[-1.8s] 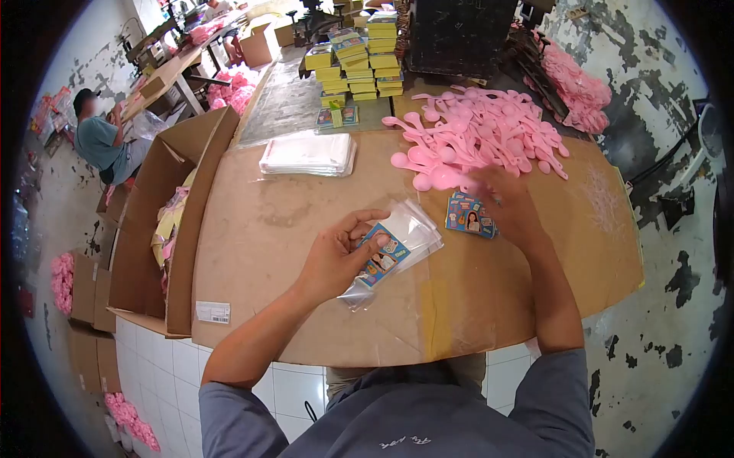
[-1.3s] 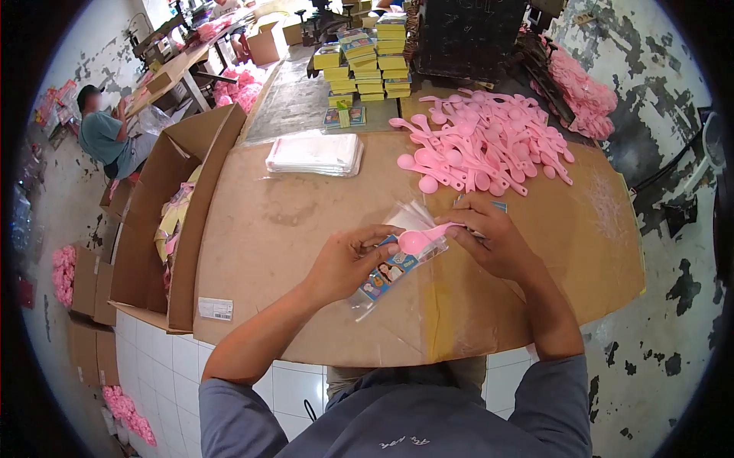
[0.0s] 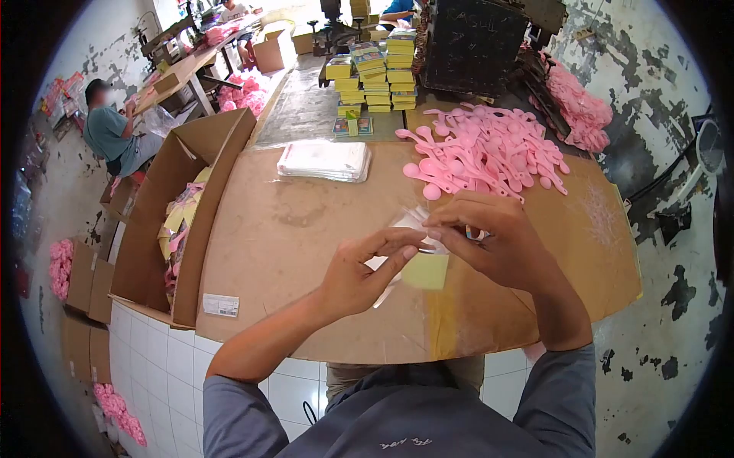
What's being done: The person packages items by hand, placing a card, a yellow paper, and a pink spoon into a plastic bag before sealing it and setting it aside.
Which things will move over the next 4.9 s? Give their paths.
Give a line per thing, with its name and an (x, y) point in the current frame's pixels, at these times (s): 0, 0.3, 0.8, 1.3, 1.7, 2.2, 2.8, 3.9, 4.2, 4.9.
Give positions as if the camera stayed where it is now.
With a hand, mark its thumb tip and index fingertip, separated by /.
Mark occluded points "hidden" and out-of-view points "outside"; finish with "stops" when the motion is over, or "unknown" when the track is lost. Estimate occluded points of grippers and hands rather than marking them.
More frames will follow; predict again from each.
clear plastic bag: (422, 256) (415, 260) (410, 269) (407, 255) (412, 256) (421, 254) (422, 264) (212, 136) hidden hidden
blue printed card with yellow back: (425, 270) (416, 279) (407, 283) (407, 267) (412, 265) (421, 255) (422, 263) (208, 139) hidden hidden
pink plastic spoon: hidden hidden hidden (404, 292) (408, 292) (413, 293) (418, 293) (228, 126) hidden hidden
clear plastic bag: (427, 228) (427, 228) (427, 228) (427, 228) (427, 228) (427, 228) (427, 228) (427, 228) (427, 228) (403, 247)
blue printed card with yellow back: (482, 218) (482, 218) (482, 218) (482, 218) (482, 218) (482, 218) (482, 218) (482, 218) (478, 221) (433, 257)
left hand: (412, 255)/(421, 227) (407, 249)/(415, 225) (409, 261)/(408, 225) (396, 235)/(401, 215) (398, 233)/(403, 225) (399, 238)/(407, 231) (395, 244)/(405, 235) (209, 167)/(237, 139) (387, 226)/(380, 209) (389, 231)/(385, 225)
right hand: (442, 234)/(436, 221) (434, 225)/(431, 211) (428, 212)/(426, 201) (596, 198)/(597, 185) (509, 221)/(505, 197) (435, 236)/(428, 224) (445, 236)/(434, 233) (483, 209)/(482, 193) (486, 229)/(485, 208) (440, 252)/(433, 245)

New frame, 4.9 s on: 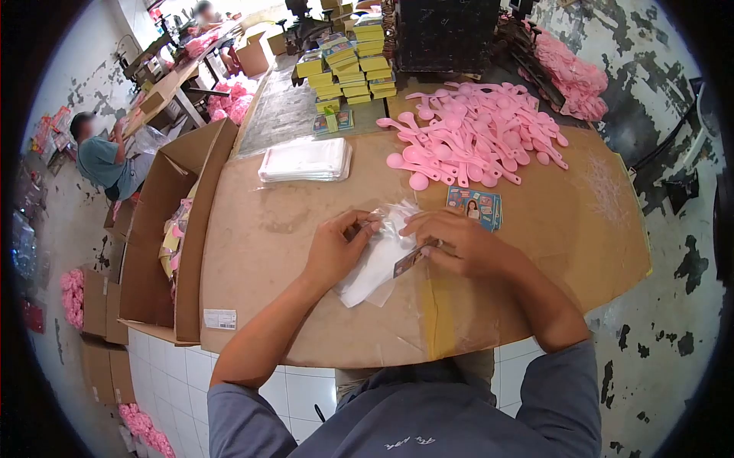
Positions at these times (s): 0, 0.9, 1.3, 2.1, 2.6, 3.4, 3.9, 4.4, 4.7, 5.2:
clear plastic bag: (378, 252) (385, 271) (373, 270) (371, 260) (374, 273) (377, 273) (381, 273) (380, 284) (384, 283) (371, 260)
blue printed card with yellow back: (413, 259) (411, 250) (381, 261) (375, 256) (376, 273) (382, 282) (388, 291) (383, 300) (388, 298) (380, 275)
pink plastic spoon: hidden hidden hidden (426, 212) (414, 235) (406, 278) hidden hidden hidden (389, 297)
left hand: (373, 230)/(370, 223) (392, 259)/(390, 222) (385, 248)/(384, 220) (380, 241)/(384, 221) (388, 250)/(392, 236) (388, 256)/(394, 225) (388, 260)/(398, 233) (383, 259)/(382, 226) (389, 262)/(391, 228) (376, 241)/(376, 215)
right hand: (427, 248)/(419, 242) (423, 237)/(414, 221) (413, 255)/(407, 243) (461, 197)/(445, 197) (439, 216)/(424, 197) (429, 258)/(417, 253) (417, 228)/(412, 213) (397, 243)/(388, 225) (436, 190)/(436, 185) (602, 182)/(603, 162)

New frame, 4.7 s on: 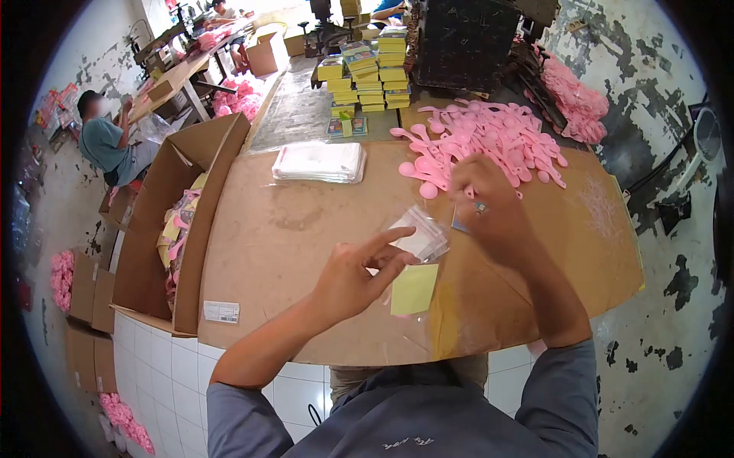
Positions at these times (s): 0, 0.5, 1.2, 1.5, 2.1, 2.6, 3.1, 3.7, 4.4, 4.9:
clear plastic bag: (414, 273) (402, 252) (415, 259) (416, 264) (422, 266) (414, 247) (194, 141) hidden hidden hidden
blue printed card with yellow back: (414, 289) (406, 268) (415, 260) (416, 264) (422, 264) (414, 245) (190, 141) hidden hidden hidden
pink plastic spoon: hidden (403, 294) (411, 287) (414, 295) (419, 299) (411, 280) (208, 139) hidden hidden hidden
clear plastic bag: (415, 238) (415, 238) (415, 238) (415, 238) (415, 238) (415, 238) (415, 238) (394, 254) (376, 254) (385, 256)
blue printed card with yellow back: (479, 215) (479, 215) (479, 215) (479, 215) (479, 215) (479, 215) (479, 215) (479, 215) (476, 216) (439, 224)
left hand: (407, 260)/(410, 229) (396, 239)/(395, 216) (396, 238)/(400, 225) (394, 244)/(401, 234) (398, 245)/(403, 235) (402, 246)/(400, 215) (193, 165)/(212, 147) (394, 246)/(381, 221) (382, 233)/(372, 203) (394, 239)/(391, 213)
right hand: (456, 195)/(456, 191) (598, 201)/(600, 182) (428, 247)/(420, 230) (437, 239)/(427, 235) (439, 245)/(431, 236) (437, 252)/(433, 219) (481, 195)/(474, 190) (606, 223)/(608, 204) (491, 211)/(489, 198) (450, 219)/(442, 205)

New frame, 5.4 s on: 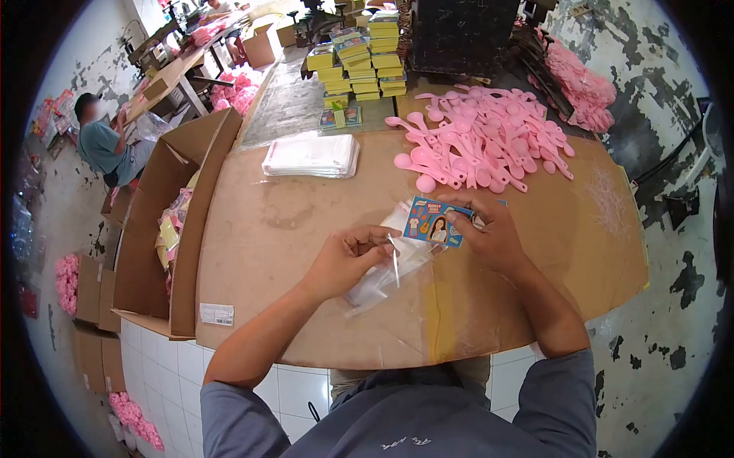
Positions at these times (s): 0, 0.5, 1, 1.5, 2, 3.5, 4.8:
clear plastic bag: (384, 271) (385, 270) (396, 273) (398, 265) (396, 266) (389, 275) (403, 278)
blue printed card with yellow back: (437, 223) (437, 224) (428, 255) (412, 252) (400, 260) (390, 275) hidden
pink plastic spoon: hidden hidden hidden hidden hidden (440, 233) (440, 271)
left hand: (392, 250)/(394, 237) (388, 243)/(391, 238) (395, 254)/(398, 238) (394, 253)/(394, 229) (396, 263)/(400, 231) (397, 262)/(402, 243) (408, 287)/(418, 240)
right hand: (452, 218)/(443, 201) (451, 221)/(443, 203) (437, 246)/(426, 235) (429, 240)/(425, 225) (424, 250)/(422, 244) (473, 208)/(466, 201) (458, 250)/(452, 244)

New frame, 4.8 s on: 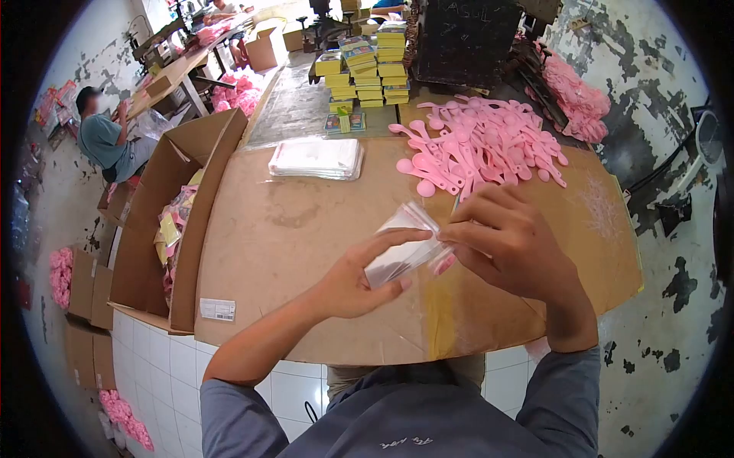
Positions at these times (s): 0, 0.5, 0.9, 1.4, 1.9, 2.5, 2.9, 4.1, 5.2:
clear plastic bag: (417, 259) (403, 272) (399, 280) (406, 280) (403, 273) (398, 251) (397, 251) (413, 267) (179, 181)
blue printed card with yellow back: hidden (397, 293) (398, 298) (401, 300) (399, 292) (396, 269) (397, 266) (413, 267) (176, 178)
left hand: (413, 279)/(422, 236) (402, 259)/(409, 231) (405, 272)/(411, 223) (405, 273)/(412, 223) (403, 264)/(405, 221) (392, 235)/(400, 222) (388, 232)/(396, 225) (391, 240)/(402, 235) (269, 175)/(284, 159)
right hand: (460, 244)/(455, 238) (442, 219)/(442, 203) (425, 234)/(422, 223) (438, 235)/(439, 222) (484, 191)/(489, 185) (605, 206)/(607, 193) (425, 254)/(414, 226) (432, 246)/(427, 238) (491, 207)/(492, 191)

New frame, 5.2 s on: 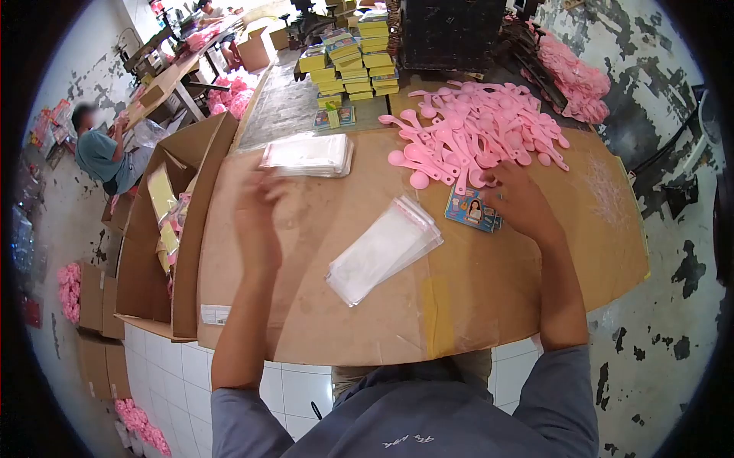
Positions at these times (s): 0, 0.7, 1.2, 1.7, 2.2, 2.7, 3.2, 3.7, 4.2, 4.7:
clear plastic bag: (383, 250) (383, 250) (363, 252) (368, 258) (377, 262) (385, 269) (380, 266) (375, 257) (378, 257) (387, 272)
blue printed card with yellow back: (471, 208) (448, 212) (416, 262) (424, 234) (424, 237) (416, 249) (387, 261) (377, 253) (381, 255) (389, 273)
pink plastic spoon: hidden hidden hidden hidden hidden hidden hidden (508, 175) (433, 215) (411, 252)
left hand: (251, 181)/(267, 162) (376, 234)/(371, 224) (364, 223)/(362, 222) (365, 226)/(362, 201) (383, 241)/(379, 211) (389, 254)/(391, 224) (388, 246)/(387, 218) (378, 232)/(383, 217) (384, 239)/(388, 222) (397, 256)/(402, 243)
right hand: (488, 197)/(488, 179) (464, 212)/(464, 202) (426, 253)/(416, 245) (432, 231)/(429, 218) (431, 227)/(426, 213) (425, 239)/(419, 225) (415, 254)/(409, 239) (506, 182)/(510, 170) (456, 208)/(447, 204) (425, 237)/(412, 201)

